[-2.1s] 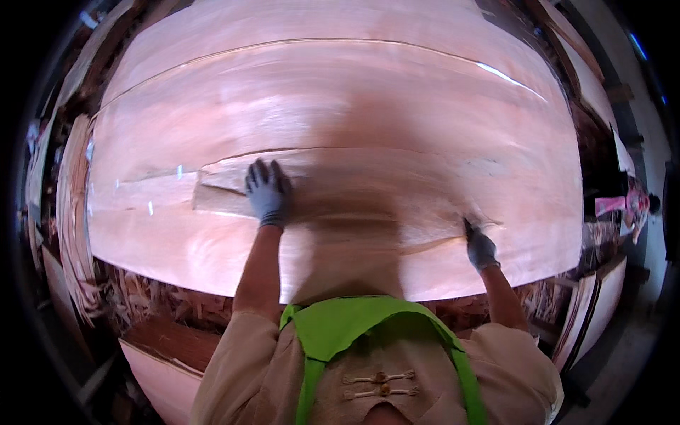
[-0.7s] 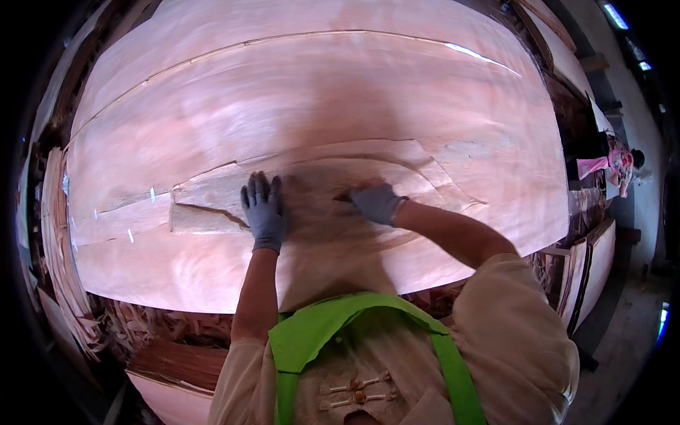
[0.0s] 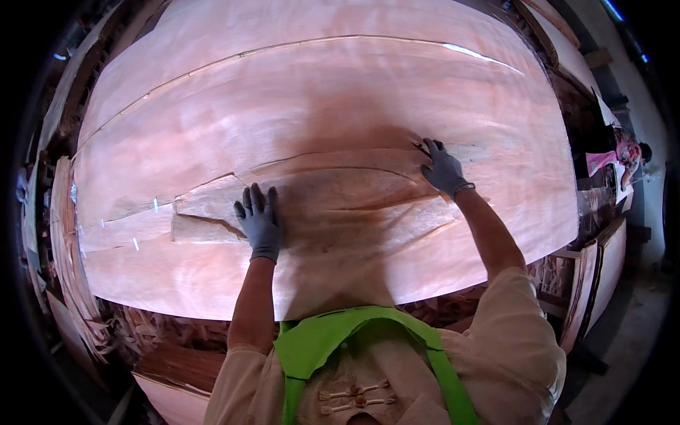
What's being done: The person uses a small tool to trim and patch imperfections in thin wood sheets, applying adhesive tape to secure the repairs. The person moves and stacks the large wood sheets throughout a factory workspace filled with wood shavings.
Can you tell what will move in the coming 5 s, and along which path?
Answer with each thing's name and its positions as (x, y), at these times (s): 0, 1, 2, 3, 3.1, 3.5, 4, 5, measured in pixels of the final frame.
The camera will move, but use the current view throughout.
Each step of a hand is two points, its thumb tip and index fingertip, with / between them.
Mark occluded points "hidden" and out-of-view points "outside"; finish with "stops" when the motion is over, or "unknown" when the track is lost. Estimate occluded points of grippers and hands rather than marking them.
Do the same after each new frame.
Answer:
small dark trimming knife: (422, 149) (380, 169) (364, 171) (358, 234) (354, 236) (293, 220) (123, 101) hidden
veneer patching piece: (324, 205) (311, 232) (203, 342) hidden hidden hidden hidden hidden
left hand: (273, 209)/(272, 186) (282, 202)/(277, 181) (213, 375)/(213, 375) unknown
right hand: (430, 159)/(428, 152) (382, 186)/(389, 188) (372, 179)/(372, 178) (353, 245)/(354, 248) (348, 247)/(350, 251) (293, 235)/(302, 236) (122, 118)/(133, 115) (34, 168)/(38, 168)

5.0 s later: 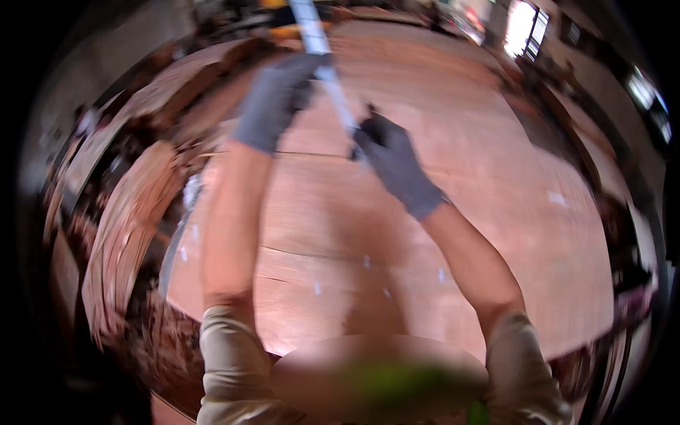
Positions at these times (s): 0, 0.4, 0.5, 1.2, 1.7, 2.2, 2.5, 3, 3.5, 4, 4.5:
small dark trimming knife: (372, 112) (397, 229) (428, 281) (474, 283) (460, 303) (511, 275) (500, 292) (542, 293) (535, 299) (517, 286) (522, 316)
white adhesive tape strip: (340, 101) (385, 227) (407, 273) (453, 280) (438, 301) (492, 281) (481, 291) (524, 293) hidden hidden hidden
left hand: (317, 62)/(327, 65) (376, 199)/(378, 177) (406, 252)/(409, 236) (440, 281)/(449, 274) (440, 284)/(451, 278) (491, 279)/(500, 274) (491, 279)/(498, 275) (521, 291)/(530, 285) (523, 296)/(529, 296) (503, 298)/(513, 288) (472, 321)/(482, 308)
right hand: (355, 134)/(353, 140) (394, 249)/(389, 251) (421, 290)/(416, 291) (465, 292)/(463, 287) (455, 309)/(450, 314) (502, 279)/(500, 281) (495, 295)/(490, 299) (534, 296)/(531, 298) (526, 300)/(523, 302) (512, 292)/(513, 290) (513, 326)/(516, 330)

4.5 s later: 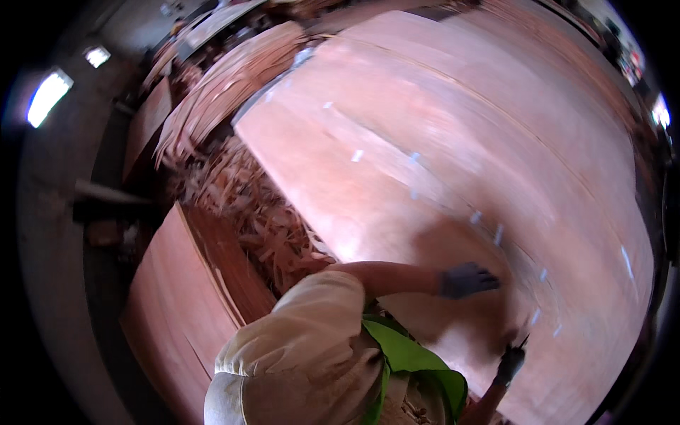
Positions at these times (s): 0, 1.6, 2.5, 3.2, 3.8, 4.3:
small dark trimming knife: (524, 341) (264, 117) (287, 109) (309, 57) hidden hidden
long bamboo pole: (510, 117) (510, 117) (510, 117) outside (392, 38) (375, 79)
large taped veneer sheet: (467, 202) (467, 202) (467, 202) (467, 202) (395, 63) (312, 24)
left hand: (476, 290)/(493, 285) (116, 91)/(112, 87) (182, 20)/(180, 15) (313, 14)/(317, 13) (366, 50)/(369, 50) (314, 27)/(331, 26)
right hand: (508, 343)/(507, 351) (260, 121)/(261, 126) (283, 112)/(277, 114) (305, 54)/(308, 58) (327, 56)/(325, 55) (299, 81)/(300, 84)

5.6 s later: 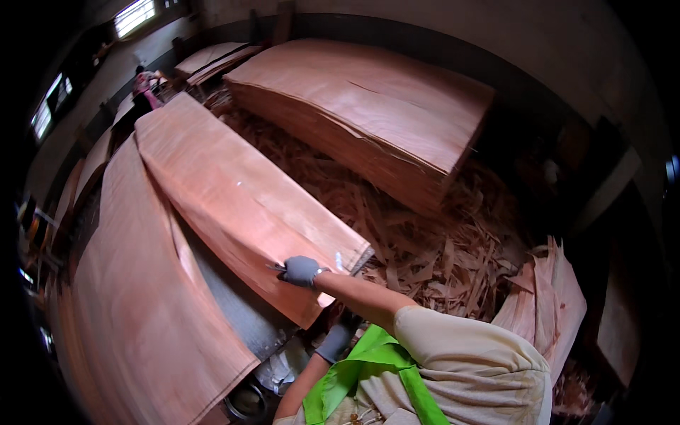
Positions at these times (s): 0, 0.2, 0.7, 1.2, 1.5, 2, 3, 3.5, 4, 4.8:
small dark trimming knife: (276, 268) (304, 246) (418, 152) (484, 98) (484, 83) (478, 69) (478, 88) (470, 91) (470, 96) (478, 109)
long bamboo pole: hidden hidden hidden (505, 153) (507, 128) hidden hidden hidden hidden (490, 124)
large taped veneer sheet: (239, 202) (251, 196) (320, 149) (359, 123) (365, 107) (381, 96) (384, 107) (380, 111) (386, 124) (416, 137)
left hand: (356, 330)/(362, 311) (364, 326)/(368, 308) (378, 290)/(374, 282) (374, 231)/(373, 226) (373, 216)/(369, 211) (416, 139)/(403, 142) (424, 184)/(420, 188) (434, 181)/(436, 184) (441, 204)/(434, 208) (433, 203)/(430, 209)
right hand: (278, 280)/(287, 277) (303, 259)/(308, 255) (447, 150)/(443, 155) (479, 102)/(478, 106) (480, 88)/(480, 91) (479, 73)/(480, 73) (477, 86)/(482, 89) (470, 89)/(473, 90) (471, 96)/(473, 96) (479, 110)/(477, 107)

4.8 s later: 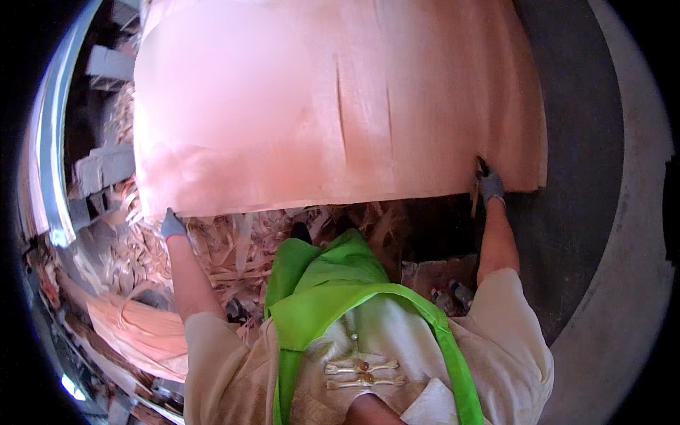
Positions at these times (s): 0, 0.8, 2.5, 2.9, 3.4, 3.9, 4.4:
small dark trimming knife: (482, 166) hidden (585, 129) (562, 95) (429, 193) (142, 223) hidden
long bamboo pole: (475, 199) hidden (569, 23) outside outside (50, 148) (42, 212)
large taped veneer sheet: (335, 80) outside stops
left hand: (172, 210)/(171, 209) (295, 212)/(285, 183) (314, 189)/(310, 167) (315, 190)/(311, 168) (283, 220)/(275, 196) (142, 265)/(140, 251) (87, 270)/(86, 257)
right hand: (478, 172)/(486, 163) (478, 189)/(489, 183) (580, 128)/(582, 132) (552, 99)/(556, 102) (412, 191)/(424, 181) (136, 230)/(145, 237) (91, 273)/(100, 276)

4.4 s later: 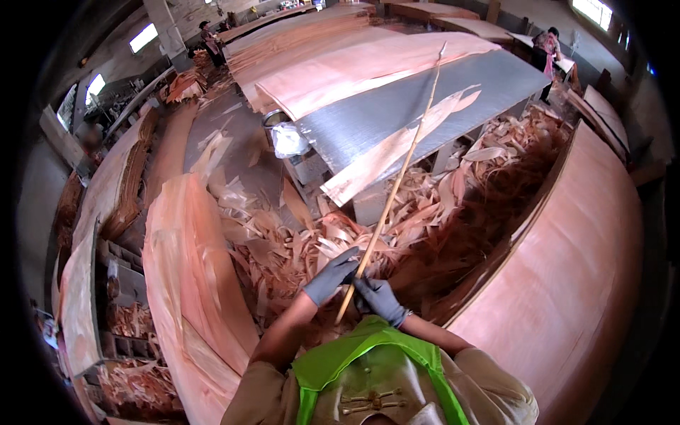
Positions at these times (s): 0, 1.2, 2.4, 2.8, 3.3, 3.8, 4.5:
small dark trimming knife: hidden hidden (309, 103) (308, 90) (282, 77) (285, 91) (304, 49)
long bamboo pole: (404, 170) (266, 146) (307, 70) (308, 60) (270, 114) (277, 107) (301, 55)
large plain veneer sheet: (367, 66) (367, 66) (315, 62) (312, 62) (313, 58) (313, 58) (293, 51)
long narrow veneer scrap: (395, 147) (437, 203) hidden hidden hidden hidden hidden
left hand: (355, 264)/(360, 252) (227, 206)/(229, 200) (236, 126)/(238, 128) (264, 99)/(267, 100) (265, 117)/(266, 117) (266, 110)/(274, 112) (248, 93)/(255, 96)
right hand: (362, 277)/(358, 288) (362, 234)/(363, 237) (301, 106)/(304, 108) (304, 90)/(308, 93) (281, 78)/(283, 81) (285, 88)/(285, 94) (301, 59)/(297, 61)

